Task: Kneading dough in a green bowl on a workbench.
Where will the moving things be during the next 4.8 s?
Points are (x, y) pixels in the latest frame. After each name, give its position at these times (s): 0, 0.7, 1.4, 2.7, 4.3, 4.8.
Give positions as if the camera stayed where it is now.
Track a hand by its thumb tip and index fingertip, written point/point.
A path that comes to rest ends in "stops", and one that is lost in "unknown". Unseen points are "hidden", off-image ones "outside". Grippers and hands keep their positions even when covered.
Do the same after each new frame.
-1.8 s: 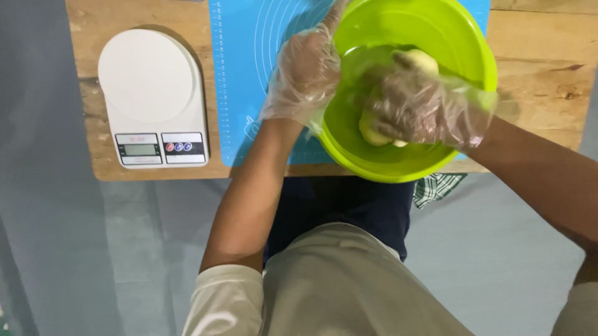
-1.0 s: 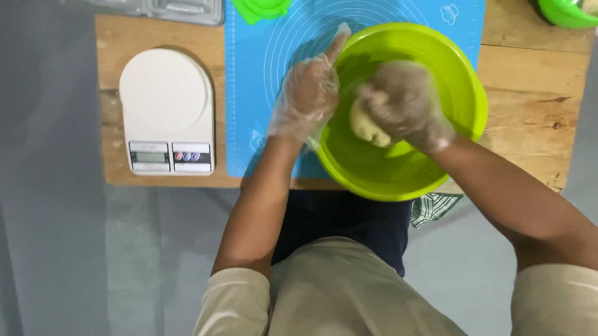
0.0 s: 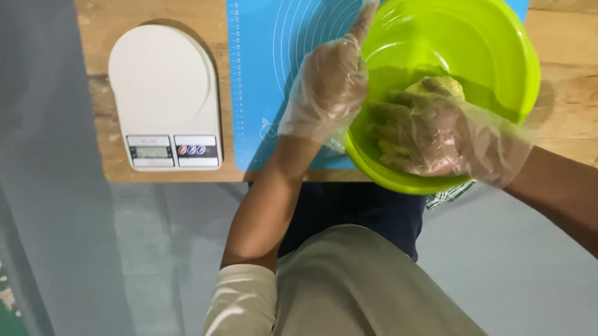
pale yellow dough: (422, 117) (412, 86) (396, 115) (388, 98) (383, 96) (380, 98)
lime green plastic bowl: (437, 90) (428, 87) (423, 93) (426, 92) (422, 80) (436, 89)
left hand: (346, 67)/(367, 2) (336, 54)/outside (331, 58)/outside (372, 63)/outside (340, 64)/(361, 0) (342, 50)/outside
right hand: (373, 142)/(353, 113) (352, 74)/(365, 72) (383, 164)/(354, 138) (396, 71)/(396, 40) (354, 100)/(378, 85) (391, 71)/(382, 59)

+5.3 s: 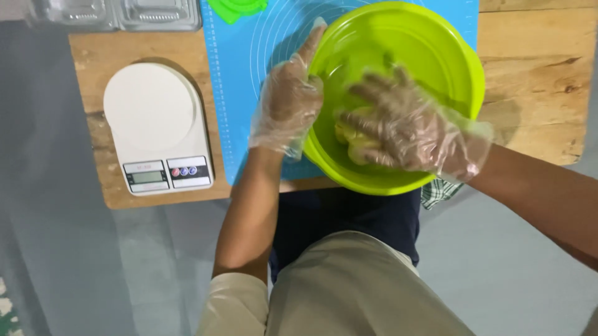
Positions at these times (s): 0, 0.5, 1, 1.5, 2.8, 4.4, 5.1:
pale yellow dough: (366, 134) (356, 117) (370, 136) (385, 120) (364, 112) (387, 109) (374, 86)
left hand: (309, 75)/(314, 26) (317, 86)/(318, 33) (300, 89)/(318, 27) (310, 84)/(321, 26) (305, 80)/(322, 12) (312, 81)/(321, 16) (312, 73)/(312, 16)
right hand: (357, 151)/(344, 106) (320, 86)/(334, 86) (365, 148)/(375, 134) (354, 160)/(342, 128) (375, 161)/(334, 135) (365, 152)/(349, 121) (331, 56)/(334, 69)

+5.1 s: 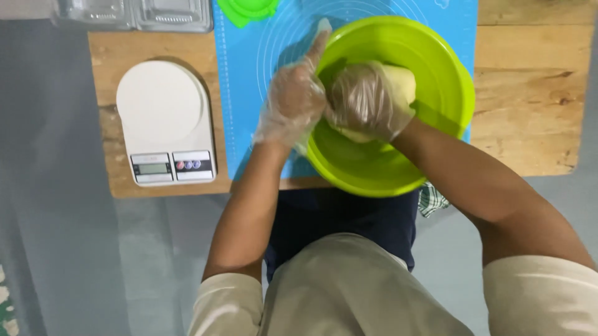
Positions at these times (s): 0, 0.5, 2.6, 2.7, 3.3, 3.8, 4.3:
pale yellow dough: (377, 101) (370, 159) (383, 115) (384, 108) (363, 102) (369, 127) (391, 107)
left hand: (316, 85)/(319, 31) (304, 86)/(319, 27) (309, 87)/(325, 28) (313, 84)/(324, 28) (314, 92)/(327, 31) (309, 93)/(325, 37) (317, 83)/(330, 31)
right hand: (336, 71)/(338, 83) (391, 159)/(370, 132) (362, 156)/(337, 129) (355, 158)/(331, 129) (330, 88)/(349, 100) (375, 146)/(376, 130) (362, 138)/(343, 119)

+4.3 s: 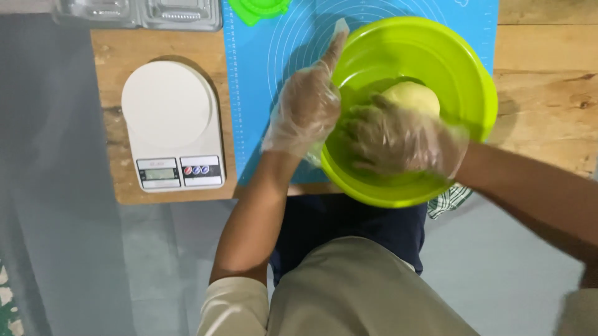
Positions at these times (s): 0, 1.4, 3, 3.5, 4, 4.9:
pale yellow dough: (402, 114) (380, 129) (393, 131) (394, 102) (389, 97) (390, 126)
lime green plastic bowl: (406, 112) (398, 111) (397, 111) (396, 105) (403, 105) (400, 110)
right hand: (370, 146)/(349, 125) (380, 144)/(377, 104) (442, 111)/(421, 95) (349, 130)/(356, 116) (342, 76)/(365, 94) (365, 160)/(351, 135)

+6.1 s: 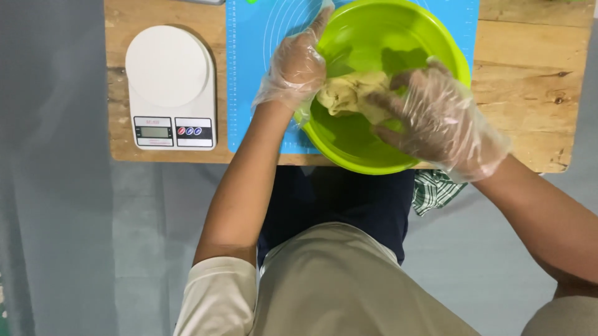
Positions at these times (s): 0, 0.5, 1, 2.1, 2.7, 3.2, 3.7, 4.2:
pale yellow dough: (358, 95) (358, 98) (358, 64) (356, 84) (354, 73) (375, 101) (385, 91) (372, 81)
lime green plastic bowl: (383, 86) (386, 82) (388, 72) (385, 82) (381, 81) (383, 94) (391, 83) (387, 79)
left hand: (307, 61)/(327, 6) (313, 58)/outside (321, 58)/(329, 5) (313, 60)/outside (310, 54)/(320, 8) (308, 66)/(330, 9) (318, 57)/(331, 4) (316, 48)/outside
right hand: (378, 119)/(365, 88) (343, 140)/(316, 110) (373, 57)/(349, 42) (333, 108)/(342, 91) (309, 95)/(322, 76) (361, 121)/(355, 90) (341, 123)/(343, 108) (318, 84)/(327, 90)

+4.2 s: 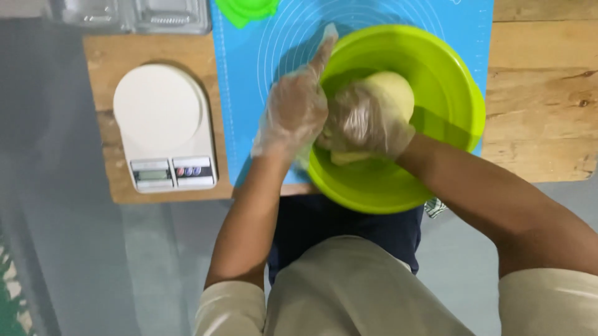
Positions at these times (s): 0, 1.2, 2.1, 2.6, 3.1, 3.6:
pale yellow dough: (376, 116) (397, 104) (409, 152) (392, 140) (360, 128) (378, 118)
lime green plastic bowl: (392, 119) (399, 106) (391, 120) (395, 119) (394, 113) (387, 124)
left hand: (312, 84)/(327, 32) (314, 83)/(333, 23) (303, 103)/(327, 39) (313, 97)/(327, 41) (314, 88)/(326, 36) (303, 108)/(327, 43)
right hand: (316, 119)/(326, 124) (351, 124)/(336, 113) (391, 142)/(398, 122) (392, 126)/(385, 118) (340, 119)/(342, 113) (388, 143)/(381, 117)

